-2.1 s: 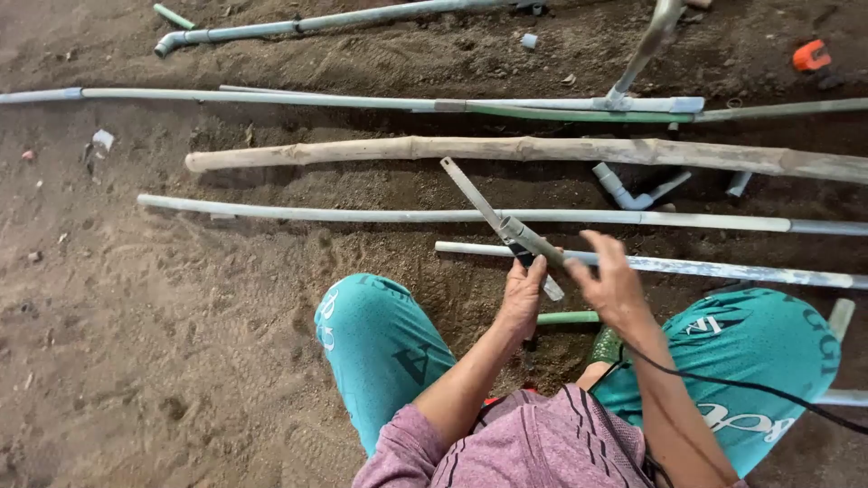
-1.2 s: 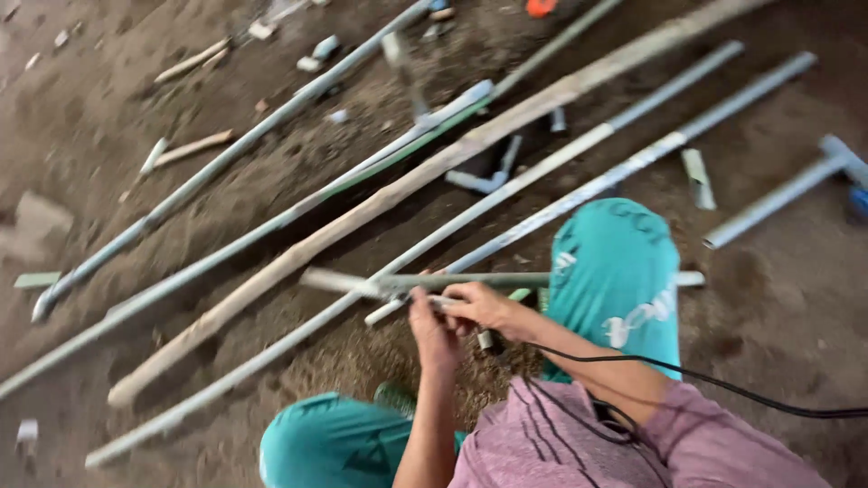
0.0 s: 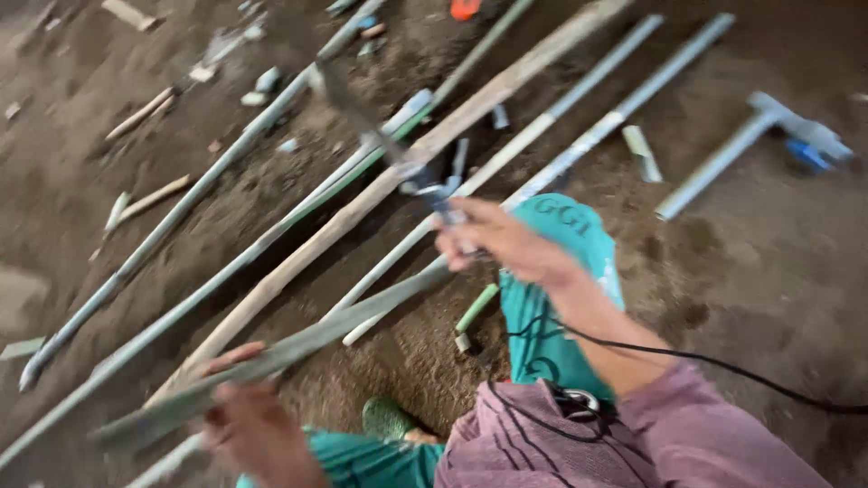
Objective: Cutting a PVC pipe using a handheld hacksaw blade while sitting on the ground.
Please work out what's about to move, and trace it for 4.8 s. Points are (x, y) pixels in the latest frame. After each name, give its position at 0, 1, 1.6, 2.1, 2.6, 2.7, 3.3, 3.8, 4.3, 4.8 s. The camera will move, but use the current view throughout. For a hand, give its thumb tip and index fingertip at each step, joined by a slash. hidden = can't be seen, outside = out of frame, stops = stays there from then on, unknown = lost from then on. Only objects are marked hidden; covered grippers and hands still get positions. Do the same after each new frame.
hacksaw blade with taped handle: (391, 152) (316, 231) (243, 249) (268, 251) (267, 259) (269, 256) (277, 252) (286, 251) (290, 246) (292, 236)
short gray PVC pipe: (332, 329) (259, 395) (281, 356) (285, 361) (258, 365) (277, 359) (291, 354) (291, 353) (286, 348) (293, 343)
left hand: (232, 382)/(211, 367) (288, 279)/(276, 279) (308, 260)/(293, 264) (321, 263)/(306, 263) (274, 264)/(259, 269) (304, 264)/(288, 267) (319, 258)/(309, 258) (315, 261)/(297, 256) (302, 261)/(284, 258) (313, 251)/(300, 255)
right hand: (452, 235)/(434, 227) (325, 253)/(303, 251) (320, 272)/(307, 271) (336, 275)/(338, 248) (351, 278)/(342, 257) (338, 278)/(335, 254) (335, 266)/(324, 276) (337, 267)/(330, 272) (346, 258)/(352, 248) (343, 249)/(349, 236)

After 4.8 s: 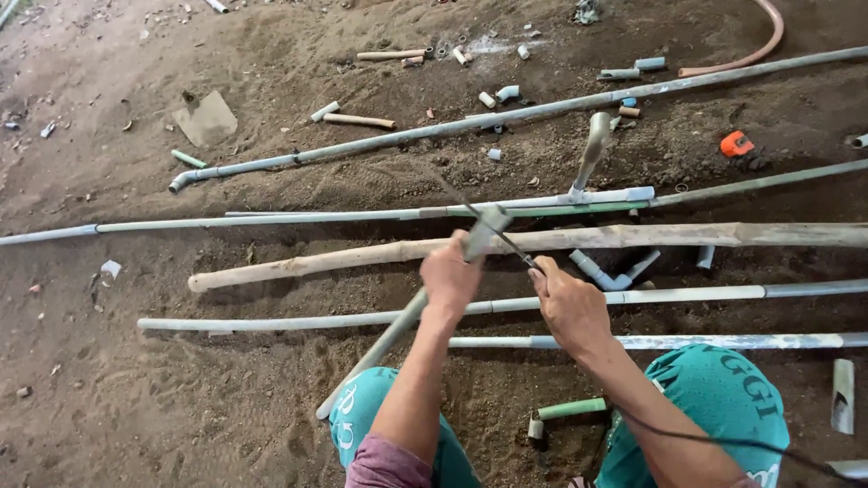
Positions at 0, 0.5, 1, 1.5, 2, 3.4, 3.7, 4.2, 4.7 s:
hacksaw blade with taped handle: (499, 235) (490, 229) (507, 229) (508, 232) (513, 233) (517, 232) (514, 233) (510, 229) (506, 245)
short gray PVC pipe: (414, 310) (410, 311) (416, 299) (424, 307) (427, 301) (439, 304) (436, 306) (434, 314) (424, 310)
left hand: (482, 254)/(469, 250) (479, 255)/(467, 244) (483, 250)/(467, 240) (495, 260)/(482, 250) (495, 250)/(481, 242) (508, 264)/(497, 244) (505, 268)/(488, 246) (508, 275)/(495, 258) (487, 265)/(474, 248)
right hand: (535, 273)/(539, 266) (537, 277)/(535, 269) (550, 281)/(554, 269) (538, 271)/(542, 265) (544, 277)/(536, 287) (546, 275)/(540, 284) (543, 278)/(537, 282) (531, 281)/(534, 270) (537, 279)/(543, 271)

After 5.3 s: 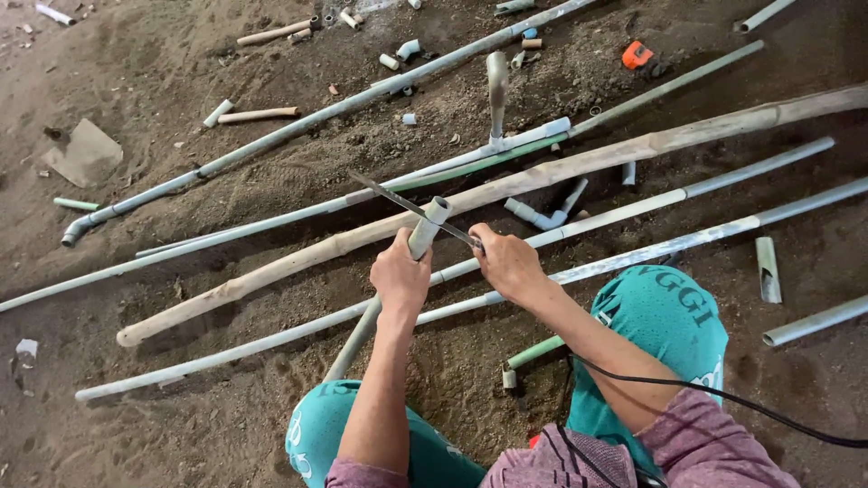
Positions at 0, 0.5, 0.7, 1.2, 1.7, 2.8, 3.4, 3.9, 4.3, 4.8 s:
hacksaw blade with taped handle: (431, 221) (434, 221) (432, 219) (432, 224) (448, 228) (464, 219) (487, 226) (475, 222) (477, 223) (463, 219)
short gray PVC pipe: (376, 306) (373, 303) (370, 302) (354, 303) (359, 303) (385, 313) (378, 306) (387, 310) (378, 311) (391, 316)
left hand: (427, 248)/(416, 244) (419, 247)/(406, 240) (417, 244)/(405, 239) (400, 237)/(387, 233) (404, 235)/(390, 228) (446, 247)/(431, 243) (436, 237)/(422, 229) (442, 241)/(430, 238) (434, 242)/(418, 233) (453, 250)/(439, 241)
right hand: (478, 248)/(475, 241) (480, 247)/(479, 247) (476, 248)/(479, 250) (479, 248)/(483, 256) (493, 254)/(492, 255) (505, 249)/(497, 244) (528, 259)/(521, 249) (521, 250)/(515, 244) (524, 250)/(514, 242) (508, 250)/(502, 240)

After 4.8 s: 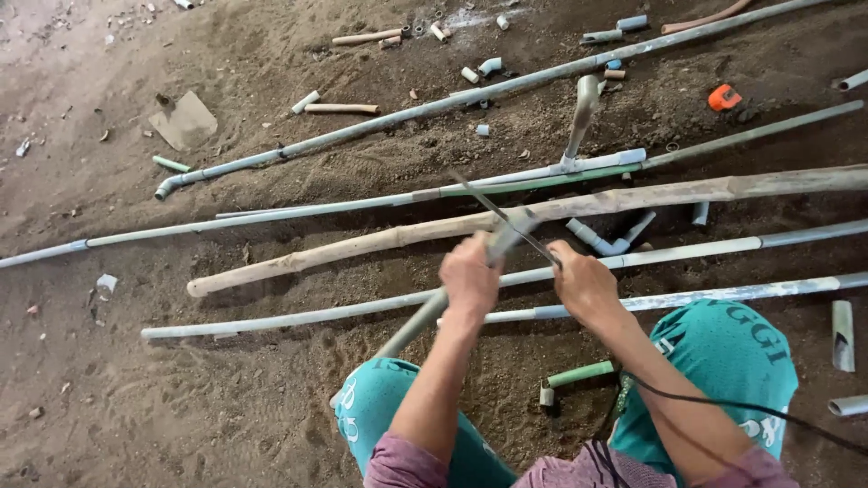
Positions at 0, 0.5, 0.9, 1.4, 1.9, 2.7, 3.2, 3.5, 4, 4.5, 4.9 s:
hacksaw blade with taped handle: (515, 228) (507, 223) (524, 227) (530, 236) (522, 244) (511, 243) (507, 243) stops
short gray PVC pipe: (431, 309) (426, 304) (438, 299) (435, 294) (422, 299) (419, 303) (412, 305) (410, 310) (410, 305) (413, 309) (417, 305)
left hand: (501, 256)/(488, 245) (493, 257)/(481, 250) (505, 264)/(491, 246) (496, 250)/(486, 226) (487, 256)/(474, 240) (481, 259)/(471, 244) (474, 256)/(462, 245) (474, 258)/(460, 243) (471, 255)/(458, 239) (475, 261)/(465, 245) (478, 266)/(469, 248)
right hand: (556, 264)/(551, 254) (540, 263)/(533, 261) (554, 268)/(542, 275) (560, 277)/(549, 280) (553, 280)/(546, 284) (545, 279)/(538, 277) (534, 278)/(530, 281) stops

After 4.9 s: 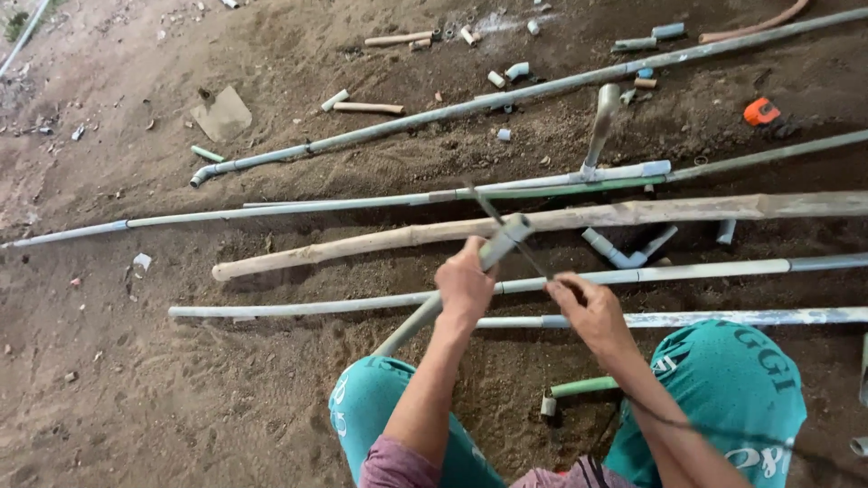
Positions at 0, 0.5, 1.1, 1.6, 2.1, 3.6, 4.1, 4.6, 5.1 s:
hacksaw blade with taped handle: (518, 244) (515, 238) (518, 250) (521, 250) (518, 250) (563, 230) (529, 265) (479, 291) (457, 276)
short gray PVC pipe: (431, 306) (437, 311) (425, 306) (422, 305) (427, 311) (314, 266) (397, 271) (450, 277) (469, 316)
left hand: (493, 271)/(484, 252) (504, 276)/(495, 258) (485, 263)/(474, 248) (484, 264)/(476, 248) (489, 271)/(480, 261) (350, 251)/(340, 239) (418, 277)/(412, 278) (445, 252)/(460, 276) (480, 287)/(484, 296)
right hand: (545, 284)/(546, 285) (542, 276)/(541, 276) (551, 285)/(543, 290) (549, 287)/(547, 291) (548, 284)/(545, 283) (557, 259)/(545, 253) (545, 296)/(540, 288) (503, 308)/(494, 306) (485, 298)/(475, 285)

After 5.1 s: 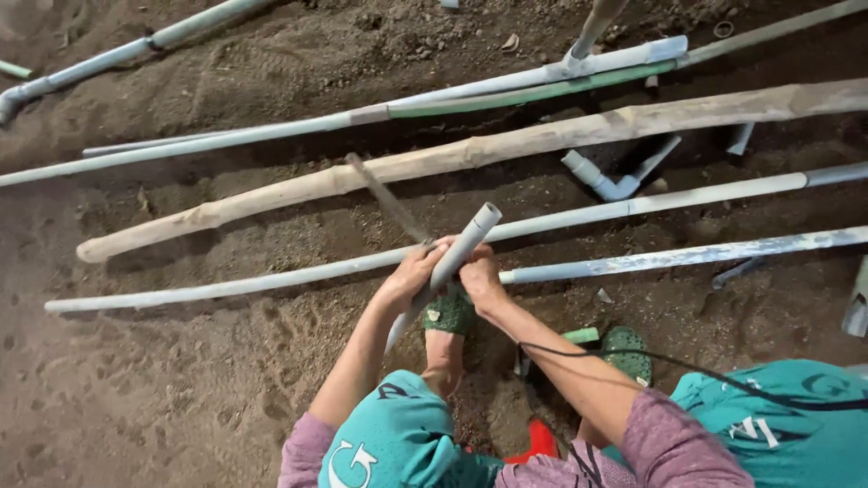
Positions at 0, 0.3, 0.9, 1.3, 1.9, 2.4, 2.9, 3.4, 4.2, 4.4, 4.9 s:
hacksaw blade with taped handle: (414, 228) (371, 218) (168, 340) (205, 259) (237, 190) (394, 224) (385, 189) (412, 164) (412, 171) (401, 203) (402, 196)
short gray PVC pipe: (437, 281) (406, 264) (321, 359) (157, 438) (559, 204) (569, 220) (570, 228) (573, 225) (585, 229) stops
left hand: (448, 242)/(453, 244) (405, 232)/(415, 247) (252, 318)/(273, 293) unknown
right hand: (456, 259)/(440, 240) (444, 267)/(444, 259) (341, 392)/(344, 344) (260, 447)/(223, 420) (539, 213)/(547, 186) (537, 218)/(550, 196) (559, 196)/(566, 180) (555, 191)/(568, 172) (558, 191)/(571, 165) stops

